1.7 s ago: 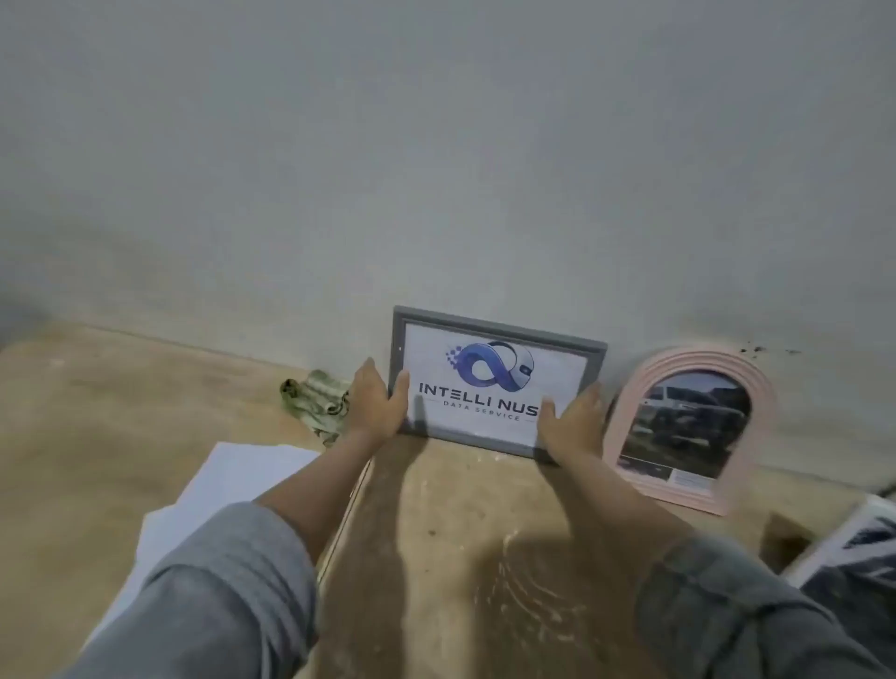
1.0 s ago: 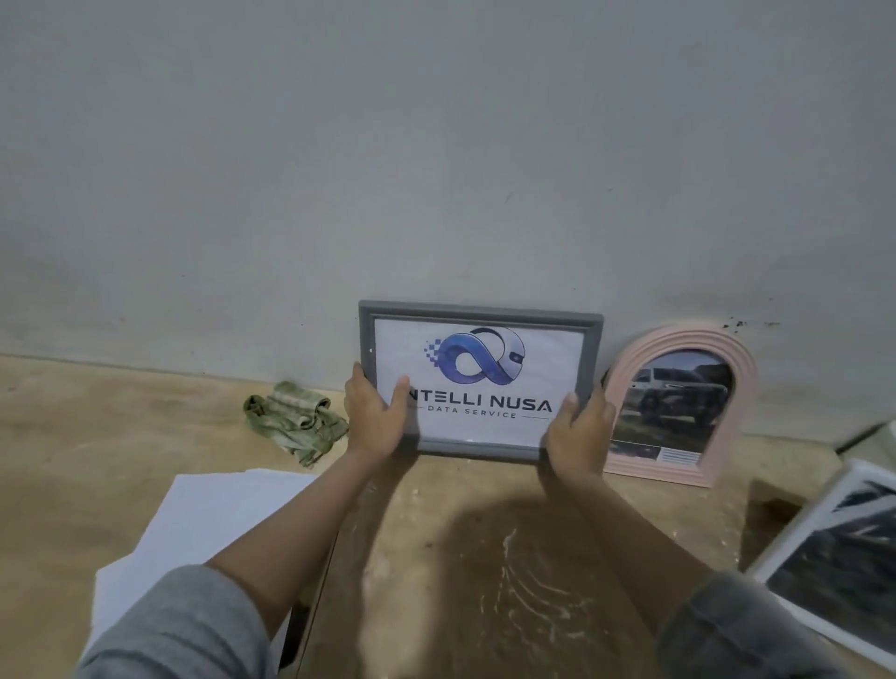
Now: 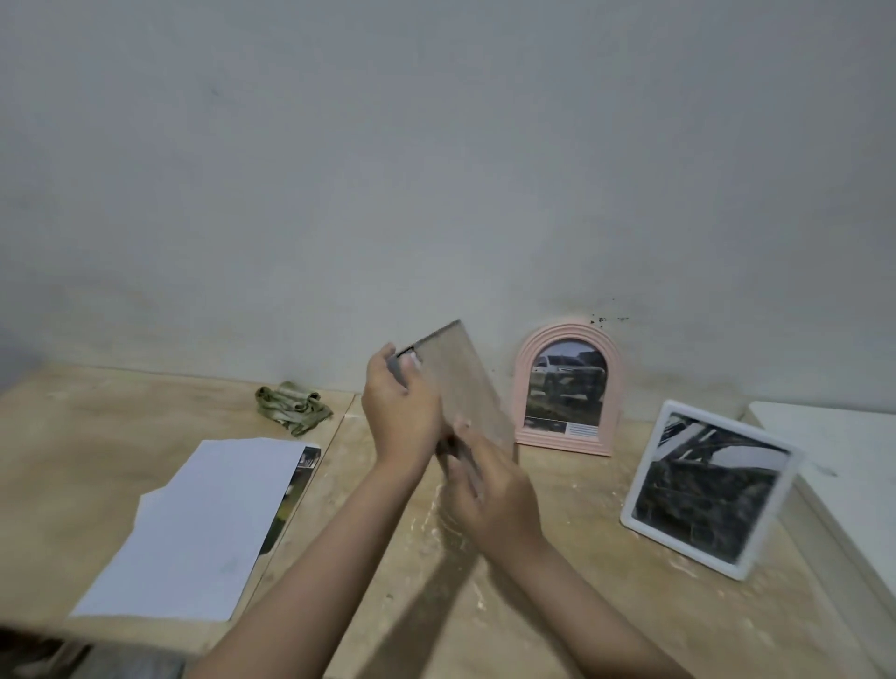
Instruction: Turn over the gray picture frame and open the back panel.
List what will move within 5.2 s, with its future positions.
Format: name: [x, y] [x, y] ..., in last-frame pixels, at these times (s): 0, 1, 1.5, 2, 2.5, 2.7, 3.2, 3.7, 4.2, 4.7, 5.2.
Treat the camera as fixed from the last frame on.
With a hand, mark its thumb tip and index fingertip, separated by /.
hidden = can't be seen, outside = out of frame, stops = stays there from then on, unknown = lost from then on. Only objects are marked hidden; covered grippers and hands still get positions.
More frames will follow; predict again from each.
gray picture frame: [455, 388] [497, 553] [490, 572] [414, 563] stops
brown back panel: [459, 388] [496, 552] [490, 572] [492, 571] [492, 570] [492, 570] [492, 568] [496, 566] [512, 568] [497, 571] [430, 548]
left hand: [404, 353]/[395, 340] [408, 506]/[404, 535] [431, 556]/[406, 550] [439, 630]/[376, 545] [435, 635]/[368, 546] [435, 637]/[367, 547] [435, 639]/[369, 546] [436, 637]/[397, 559] [442, 636]/[405, 547] [416, 557]/[386, 540] [346, 520]/[328, 516]
right hand: [451, 454]/[455, 423] [613, 539]/[602, 545] [552, 585]/[593, 551] [452, 545]/[456, 497] [391, 546]/[410, 506] [393, 538]/[412, 512] [409, 520]/[411, 501] [409, 521]/[417, 493] [575, 580]/[601, 559] [565, 563]/[588, 561] [513, 542]/[526, 554]

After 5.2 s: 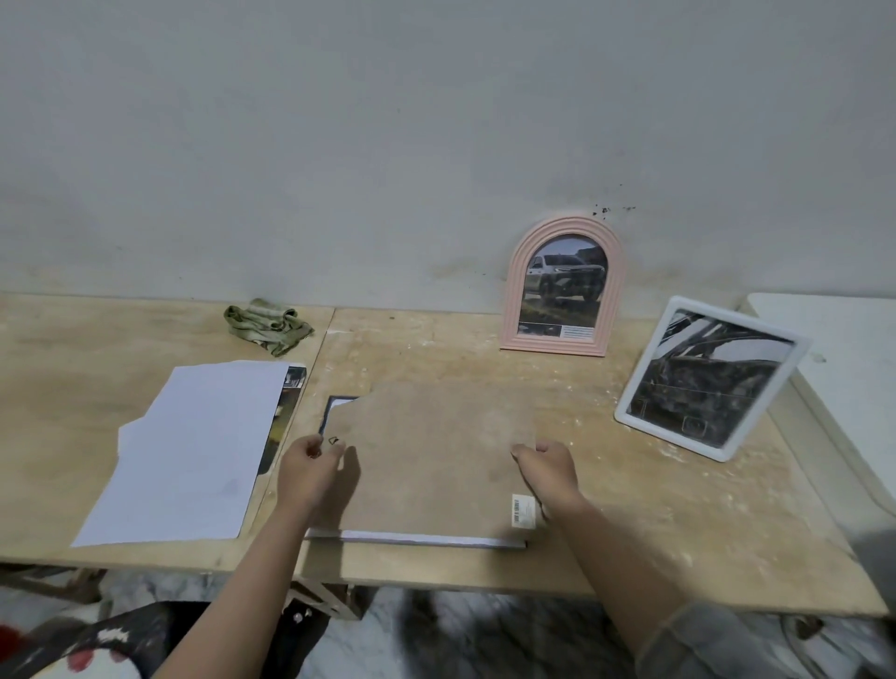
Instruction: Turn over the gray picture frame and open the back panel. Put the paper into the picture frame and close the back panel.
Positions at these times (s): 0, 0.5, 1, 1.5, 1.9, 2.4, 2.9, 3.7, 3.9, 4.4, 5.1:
brown back panel: [430, 459] [588, 502] [670, 537] [671, 534] [673, 524] stops
white paper sheet with logo: hidden [406, 470] [406, 470] [406, 470] [406, 470] [421, 473] [421, 472] [398, 448] [335, 422] [97, 448] [44, 445]
left hand: [342, 440]/[322, 438] [495, 470]/[491, 485] [619, 527]/[592, 519] [639, 552]/[580, 501] [517, 496]/[464, 458] [385, 447]/[340, 425] [383, 463]/[337, 411] [307, 445]/[292, 453] [236, 446]/[221, 458] outside outside
right hand: [514, 449]/[527, 458] [670, 500]/[700, 500] [739, 545]/[776, 531] [718, 551]/[754, 518] [579, 490]/[597, 447] [466, 447]/[496, 436] [468, 456]/[493, 425] [478, 408]/[489, 395] [420, 374]/[427, 362] [174, 353]/[161, 345] [77, 383]/[94, 354]

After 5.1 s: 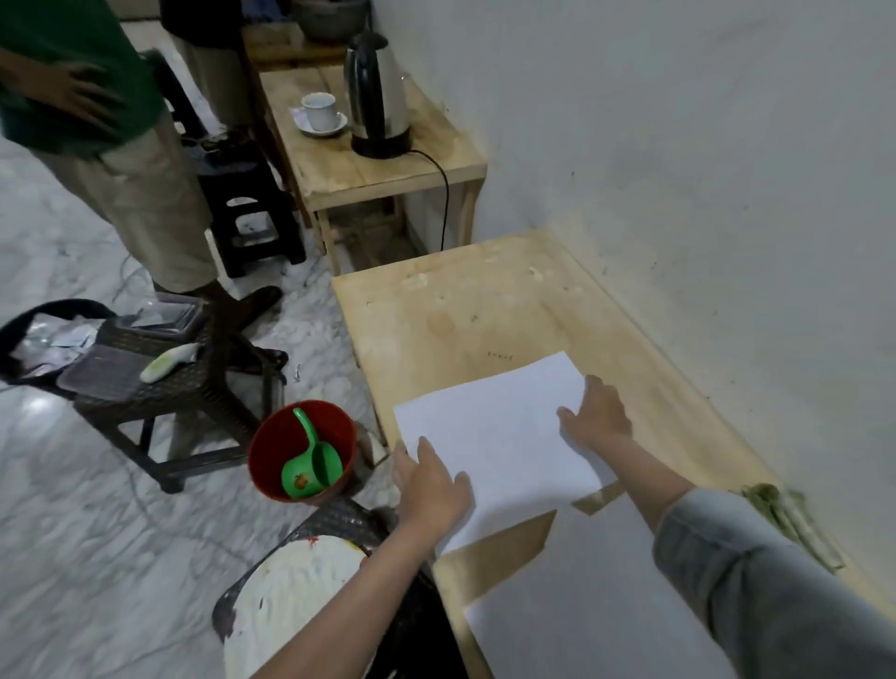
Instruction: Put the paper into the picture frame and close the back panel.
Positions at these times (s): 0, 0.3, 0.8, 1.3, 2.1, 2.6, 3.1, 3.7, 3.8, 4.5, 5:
white paper sheet: [609, 609] [609, 609] [609, 609] [603, 640] [621, 648] [615, 647] outside outside outside outside outside
left hand: [462, 467]/[423, 447] [477, 478]/[427, 434] [519, 587]/[472, 524] outside/[482, 561] outside/[545, 621] [541, 665]/[513, 675] [532, 631]/[545, 642] outside outside outside outside
right hand: [561, 405]/[590, 383] [556, 408]/[583, 386] [614, 506]/[642, 482] [641, 562]/[688, 534] [643, 562]/[688, 523] [644, 571]/[685, 508] [793, 622]/[799, 604] outside outside outside outside

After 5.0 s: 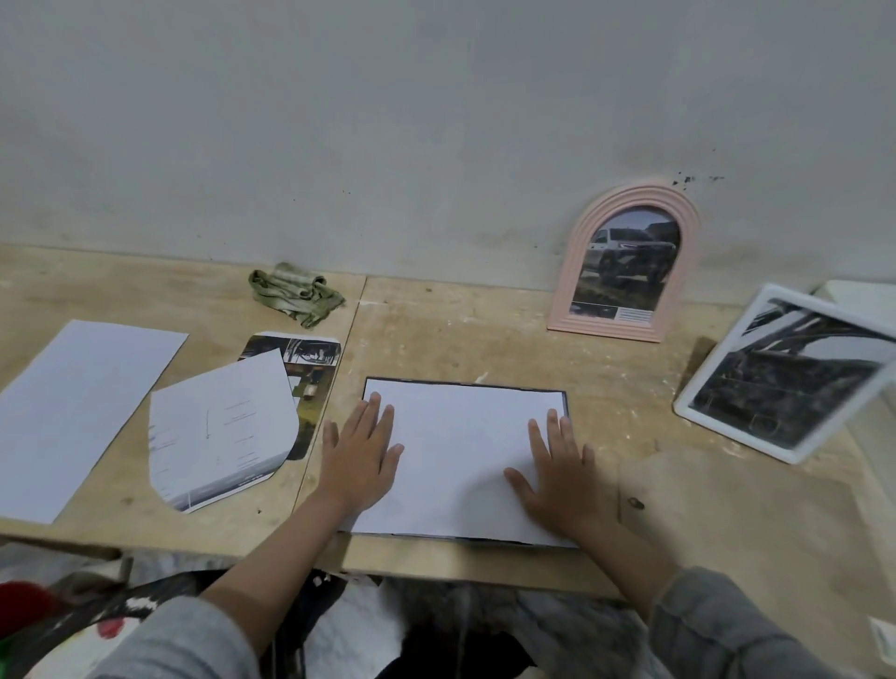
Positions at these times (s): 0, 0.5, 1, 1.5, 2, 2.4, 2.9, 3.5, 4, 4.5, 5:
brown back panel: [749, 543] [749, 543] [835, 572] [852, 587] [749, 562] [510, 491] [457, 466] [464, 464] stops
left hand: [398, 440]/[388, 407] [504, 465]/[482, 433] [692, 539]/[656, 515] [686, 518]/[657, 525] [564, 494]/[574, 508] [394, 462]/[381, 482] [385, 449]/[359, 437] [398, 465]/[363, 433] [399, 470]/[379, 439] [376, 519]/[381, 418] [367, 516]/[381, 415]
right hand: [508, 461]/[534, 435] [590, 482]/[610, 459] [836, 577]/[868, 549] [862, 534]/[878, 546] [744, 508]/[764, 509] [555, 461]/[575, 451] [532, 445]/[557, 437] [529, 470]/[556, 429] [534, 518]/[546, 423] [560, 518]/[545, 419] [548, 524]/[542, 418]

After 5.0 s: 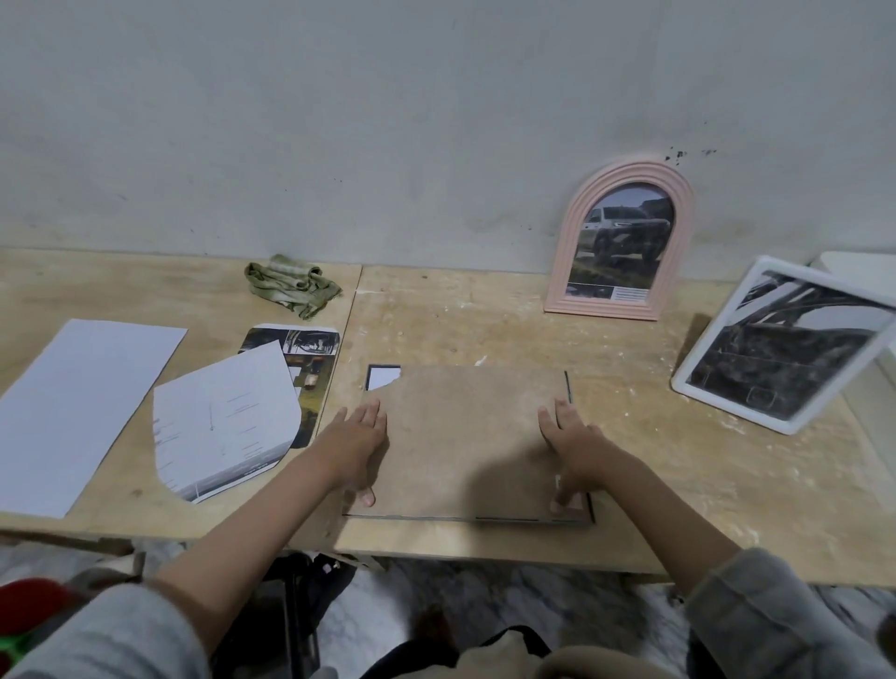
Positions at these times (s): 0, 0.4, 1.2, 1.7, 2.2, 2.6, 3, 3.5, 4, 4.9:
left hand: [372, 499]/[383, 401] [389, 499]/[380, 398] [361, 414]/[361, 387] [361, 414]/[361, 385] [359, 412]/[359, 382] [379, 417]/[375, 406] [391, 421]/[382, 411] [408, 493]/[378, 387] [394, 503]/[382, 389] [377, 502]/[387, 396]
right hand: [550, 502]/[541, 399] [508, 468]/[549, 395] [534, 393]/[566, 387] [537, 384]/[563, 376] [544, 384]/[578, 372] [538, 409]/[580, 391] [530, 409]/[572, 390] [522, 478]/[547, 395] [545, 509]/[541, 397] [526, 499]/[526, 395]

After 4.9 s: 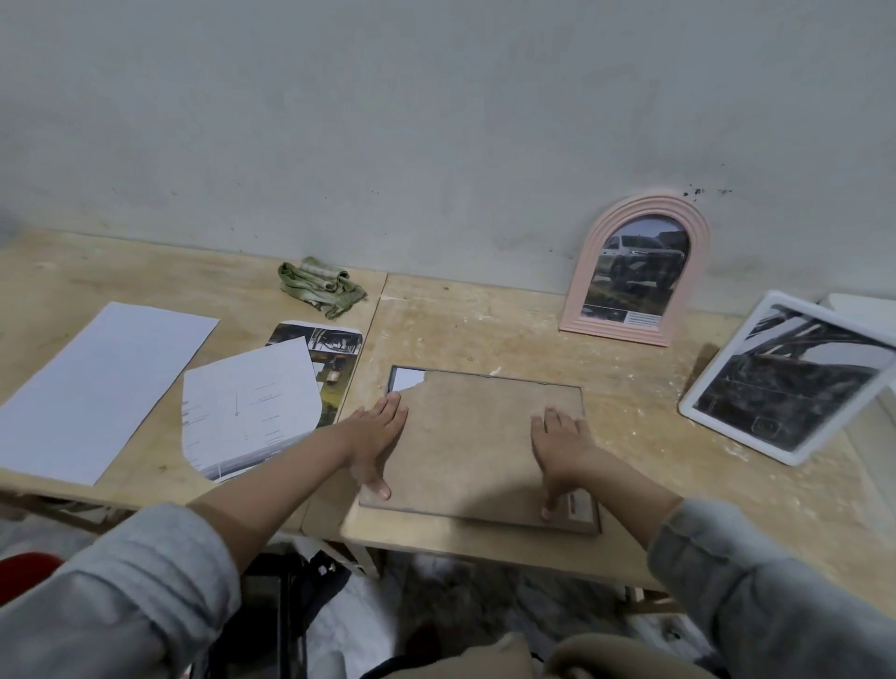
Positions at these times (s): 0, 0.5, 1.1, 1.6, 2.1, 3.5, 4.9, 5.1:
gray picture frame: [483, 447] [483, 447] [483, 447] [483, 447] [483, 447] [498, 410] [562, 363] [576, 336]
brown back panel: [483, 448] [485, 448] [489, 448] [484, 445] [484, 445] [498, 411] [559, 363] [572, 337]
left hand: [391, 495]/[406, 396] [383, 488]/[406, 396] [413, 488]/[402, 407] [483, 460]/[452, 414] [501, 490]/[463, 411] [402, 416]/[399, 396] [485, 412]/[480, 384] [523, 368]/[519, 329]
right hand: [533, 504]/[538, 405] [480, 503]/[479, 404] [466, 501]/[445, 406] [517, 474]/[533, 436] [517, 475]/[533, 427] [573, 394]/[597, 385] [625, 338]/[640, 326] [618, 315]/[613, 329]

